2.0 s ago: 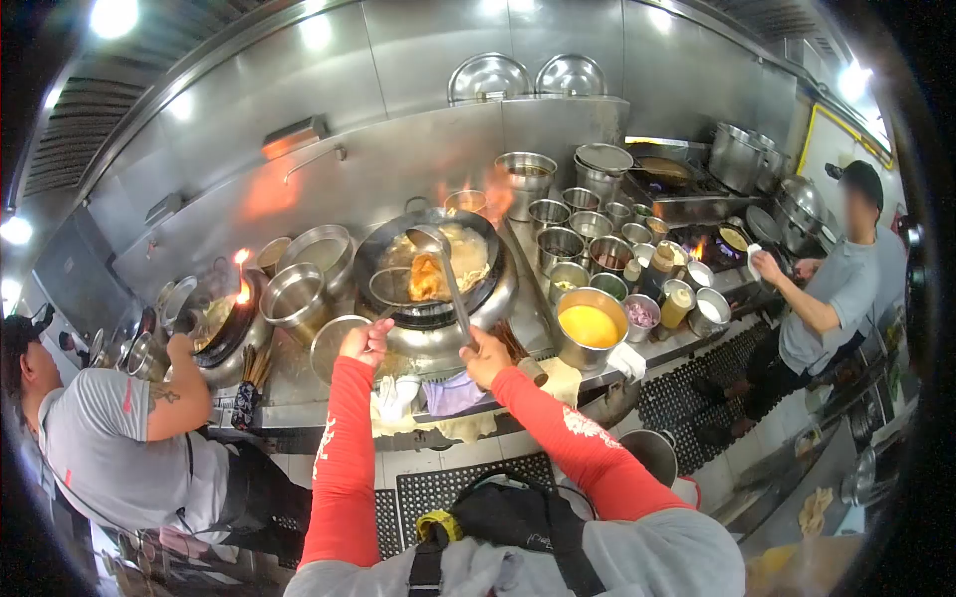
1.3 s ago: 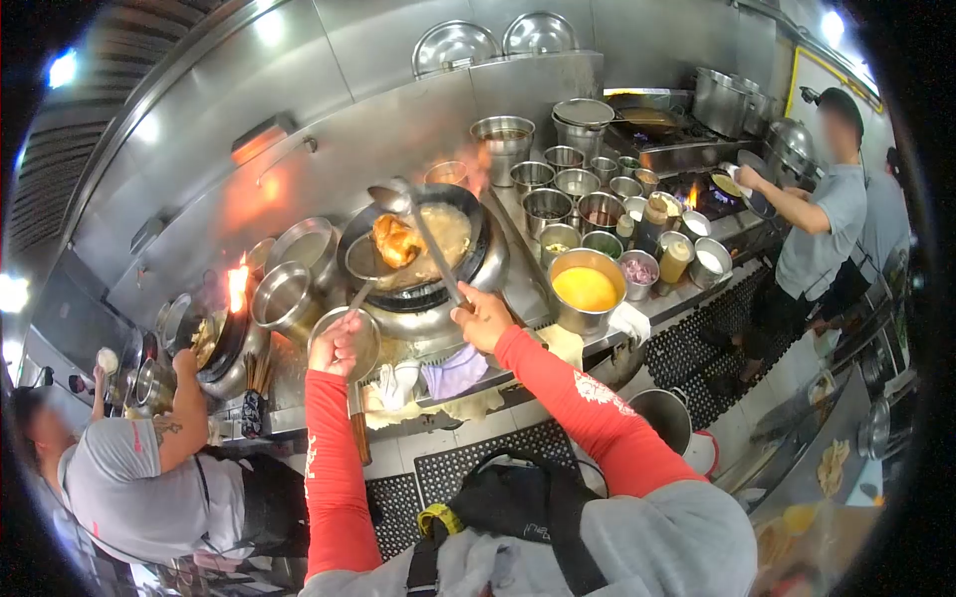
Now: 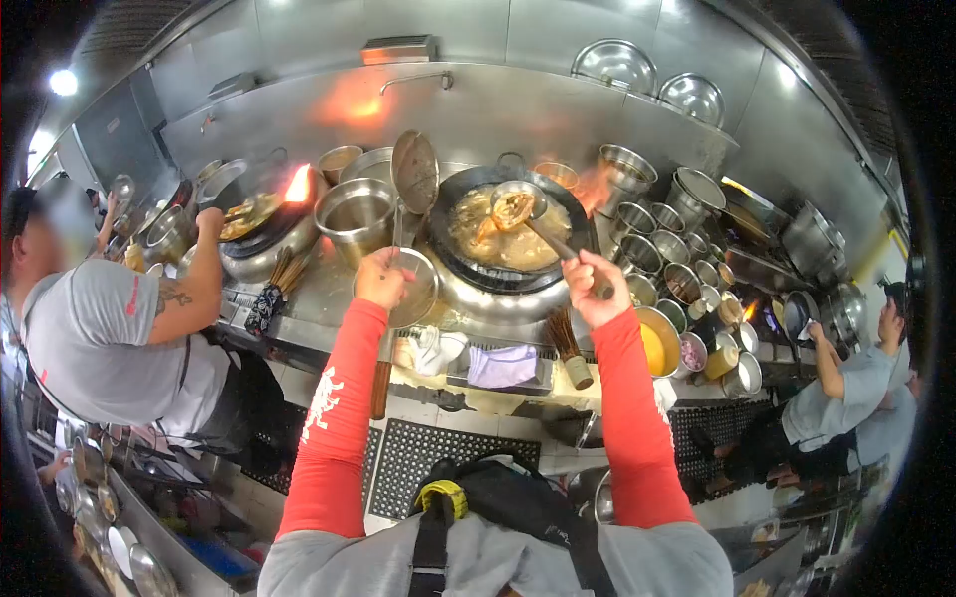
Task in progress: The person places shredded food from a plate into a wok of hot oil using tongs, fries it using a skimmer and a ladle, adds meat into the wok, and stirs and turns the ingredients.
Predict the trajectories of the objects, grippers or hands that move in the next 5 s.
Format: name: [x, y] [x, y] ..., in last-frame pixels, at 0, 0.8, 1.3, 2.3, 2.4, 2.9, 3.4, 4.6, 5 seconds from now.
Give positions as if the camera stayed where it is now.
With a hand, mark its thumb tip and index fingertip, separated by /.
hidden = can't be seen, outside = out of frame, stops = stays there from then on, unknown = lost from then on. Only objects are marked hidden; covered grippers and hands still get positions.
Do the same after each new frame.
long-handled steel ladle: [533, 225] [371, 188] [422, 155] [545, 211] [553, 208] [557, 214] [559, 204] [555, 267] [559, 241]
small metal mesh skimmer: [412, 176] [326, 180] [323, 187] [357, 208] [363, 202] [440, 171] [480, 231] [496, 244] [497, 229]
golden-brown fried piece of meat: [511, 209] [370, 180] [351, 221] stops
pale shredded food pieces: [493, 231] [493, 231] [493, 231] [511, 224] [512, 228] [511, 220] [511, 225] [510, 230] [500, 226]
left hand: [396, 272]/[397, 247] [321, 249]/[321, 250] [315, 245]/[320, 239] [327, 235]/[337, 234] [326, 241]/[331, 237] [407, 225]/[410, 219] [460, 253]/[466, 250] [478, 271]/[483, 269] [466, 267]/[469, 258]
right hand: [588, 254]/[578, 257] [384, 217]/[387, 217] [433, 246]/[440, 221] [564, 272]/[560, 258] [569, 276]/[566, 256] [557, 279]/[563, 263] [550, 291]/[562, 267] [548, 314]/[553, 298] [577, 354]/[579, 322]

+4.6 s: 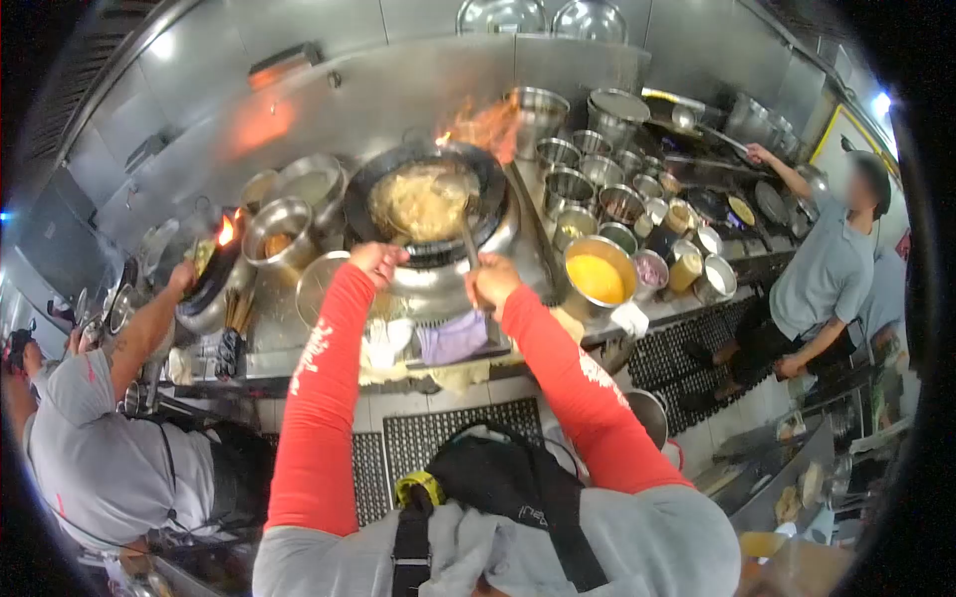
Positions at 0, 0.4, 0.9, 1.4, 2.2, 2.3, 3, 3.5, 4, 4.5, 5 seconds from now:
long-handled steel ladle: [463, 225] [452, 199] [451, 194] [465, 180] [452, 176] [455, 177] [489, 159] [483, 159] [441, 166] [427, 166] [354, 163]
small metal mesh skimmer: [408, 221] [402, 207] [376, 181] [336, 185] [273, 227] [273, 227] [273, 227] [273, 227] [273, 227] [273, 227] [266, 231]
large mesh skimmer with wooden handle: [320, 293] [320, 293] [320, 293] [320, 293] [322, 293] [323, 292] [354, 166] [430, 188] [242, 233] stops
left hand: [393, 253]/[399, 250] [376, 253]/[378, 244] [361, 258]/[361, 243] [318, 253]/[322, 242] [341, 380]/[346, 382] [347, 383]/[351, 374] [345, 245]/[339, 237] [388, 266]/[383, 240] [375, 349]/[363, 323] [353, 443]/[343, 434] [246, 257]/[256, 257]
right hand: [468, 274]/[473, 256] [505, 307]/[499, 273] [488, 288]/[489, 258] [495, 284]/[500, 251] [506, 265]/[501, 236] [503, 250]/[494, 222] [525, 255]/[530, 228] [514, 230]/[515, 204] [456, 191]/[455, 190] [453, 143]/[445, 153] [376, 140]/[369, 150]

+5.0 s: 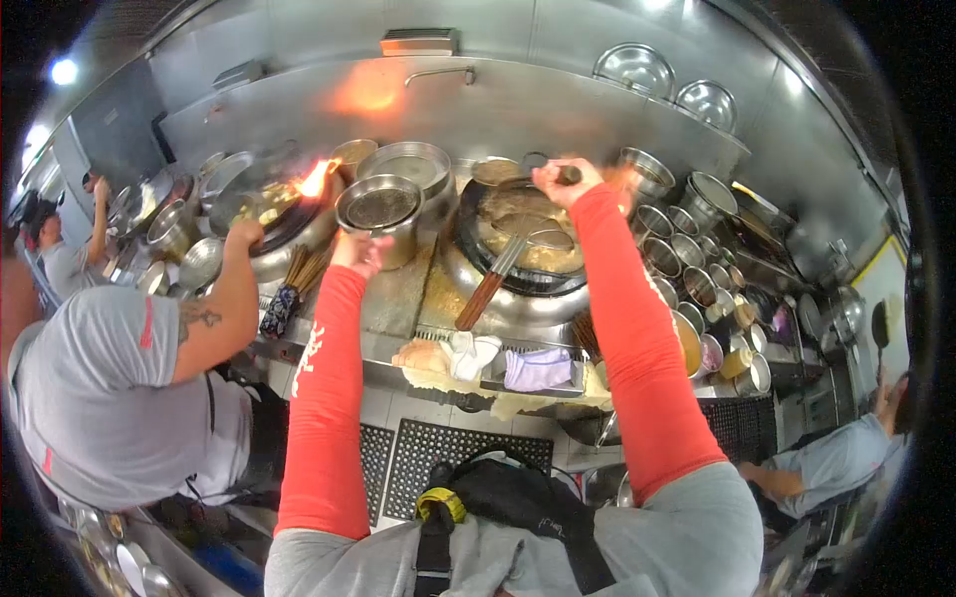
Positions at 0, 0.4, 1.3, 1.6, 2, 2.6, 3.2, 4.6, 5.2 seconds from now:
long-handled steel ladle: [520, 176] [430, 176] [560, 178] [562, 195] [537, 199] [455, 165] [427, 153] [416, 187] [478, 173]
small metal mesh skimmer: [378, 203] [372, 199] [352, 186] [365, 196] [360, 195] [362, 191] [362, 195] [372, 188] [379, 204]
left hand: [365, 224]/[373, 228] [363, 235]/[371, 237] [347, 242]/[341, 242] [355, 245]/[353, 244] [349, 248]/[345, 247] [348, 245]/[350, 245] [353, 245]/[356, 249] [356, 240]/[363, 238] [348, 248]/[348, 239]
right hand: [552, 164]/[539, 169] [459, 168]/[453, 175] [573, 224]/[570, 218] [564, 231]/[564, 230] [569, 191]/[557, 199] [489, 160]/[479, 169] [453, 209]/[449, 202] [434, 198]/[440, 196] [508, 274]/[516, 236]

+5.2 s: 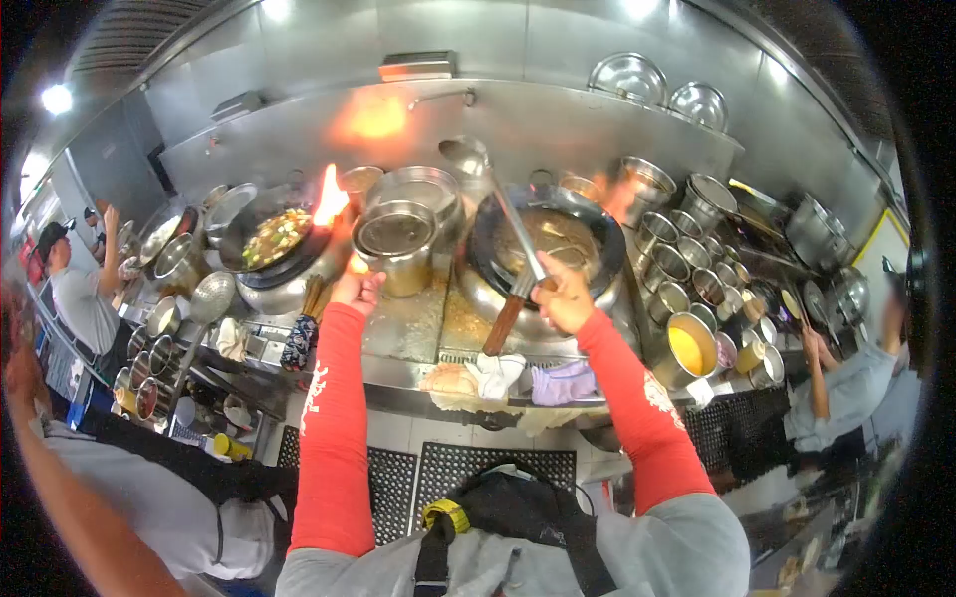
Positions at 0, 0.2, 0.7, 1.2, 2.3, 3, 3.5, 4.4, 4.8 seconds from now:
long-handled steel ladle: [500, 197] [587, 214] [679, 323] [666, 360] [655, 356] [656, 360] [651, 362] [651, 372] [651, 372]
large mesh skimmer with wooden handle: [550, 260] [550, 260] [633, 264] [668, 269] [671, 235] [643, 187] [658, 231] [685, 244] [702, 235]
pale shredded food pieces: [556, 243] [556, 243] [615, 274] [650, 281] [606, 260] [594, 249] [612, 245] [621, 265] [608, 261]
left hand: [371, 278]/[371, 268] [350, 279]/[366, 279] [509, 320]/[510, 284] [537, 307]/[533, 287] [552, 275]/[552, 272] [522, 251]/[523, 244] [548, 267]/[545, 269] [548, 281]/[548, 266] [553, 282]/[556, 277]
right hand: [537, 294]/[541, 256] [615, 317]/[622, 285] [676, 404]/[685, 378] [667, 439]/[673, 417] [655, 444]/[664, 418] [654, 452]/[662, 428] [650, 453]/[658, 430] [669, 453]/[676, 438] [674, 448]/[678, 435]

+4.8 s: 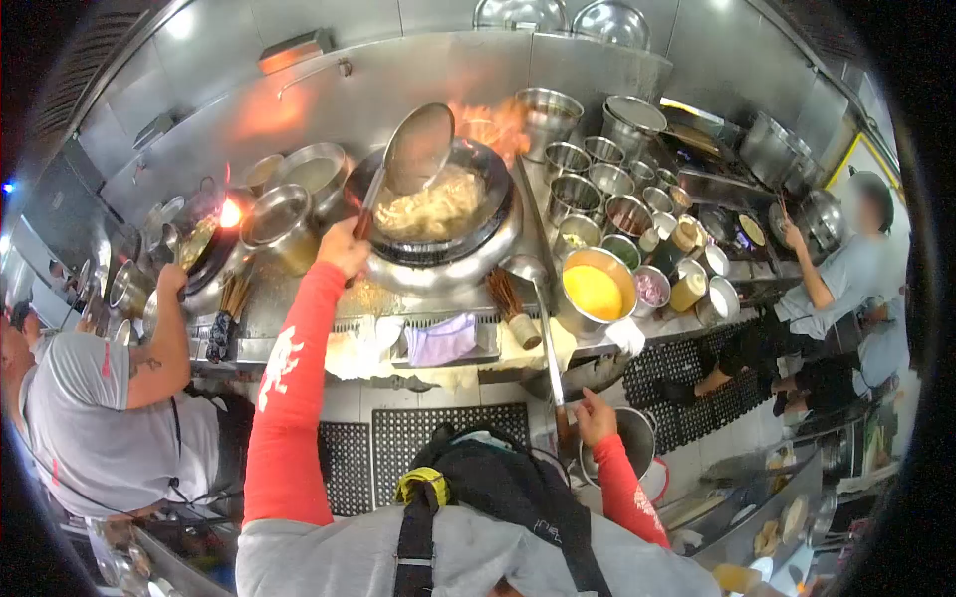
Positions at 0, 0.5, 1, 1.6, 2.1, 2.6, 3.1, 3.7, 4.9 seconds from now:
large mesh skimmer with wooden handle: [415, 152] [392, 179] [437, 141] [417, 168] [361, 178] [339, 192] [326, 251] [417, 165] [382, 236]
left hand: [364, 242]/[369, 236] [350, 256]/[353, 246] [396, 216]/[396, 199] [372, 243]/[367, 218] [361, 250]/[361, 250] [328, 278]/[328, 271] [333, 340]/[331, 328] [374, 239]/[367, 212] [344, 559]/[350, 563]
right hand: [578, 408]/[586, 392] [598, 413]/[605, 399] [582, 390]/[590, 375] [584, 405]/[592, 390] [572, 398]/[578, 385] [546, 383]/[548, 369] [545, 385]/[549, 370] [565, 396]/[566, 382] [434, 434]/[443, 429]

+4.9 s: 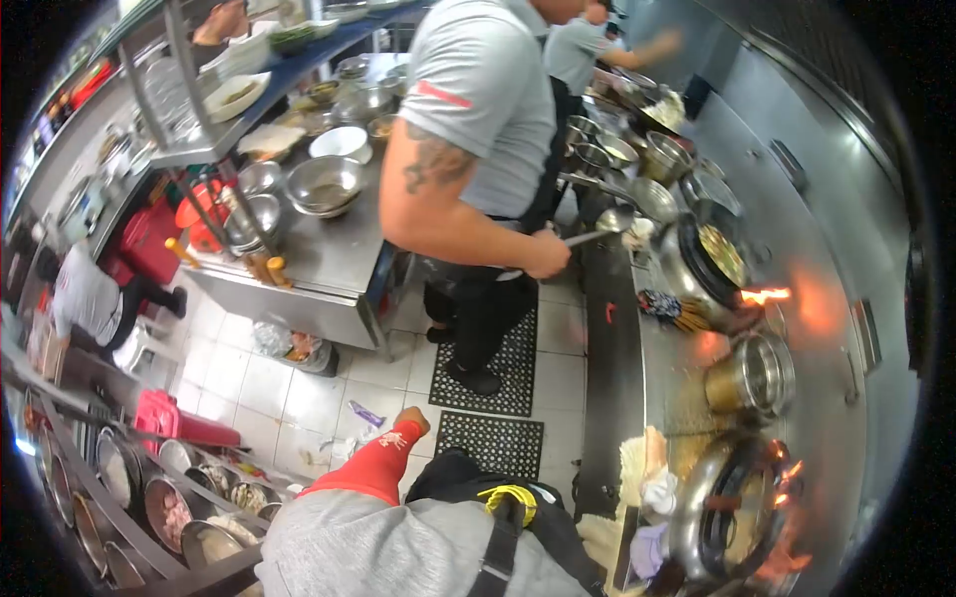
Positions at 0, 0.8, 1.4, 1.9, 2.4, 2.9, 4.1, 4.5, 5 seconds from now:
left hand: [423, 419]/[416, 420] [378, 468]/[375, 474] [248, 238]/[243, 235] [237, 168]/[221, 177] [250, 181]/[250, 189] stops
right hand: [560, 536]/[562, 541] [548, 485]/[549, 487] [537, 456]/[537, 459] [408, 330]/[411, 321] [467, 360]/[467, 367] [458, 381]/[461, 382] [466, 386]/[470, 390] stops

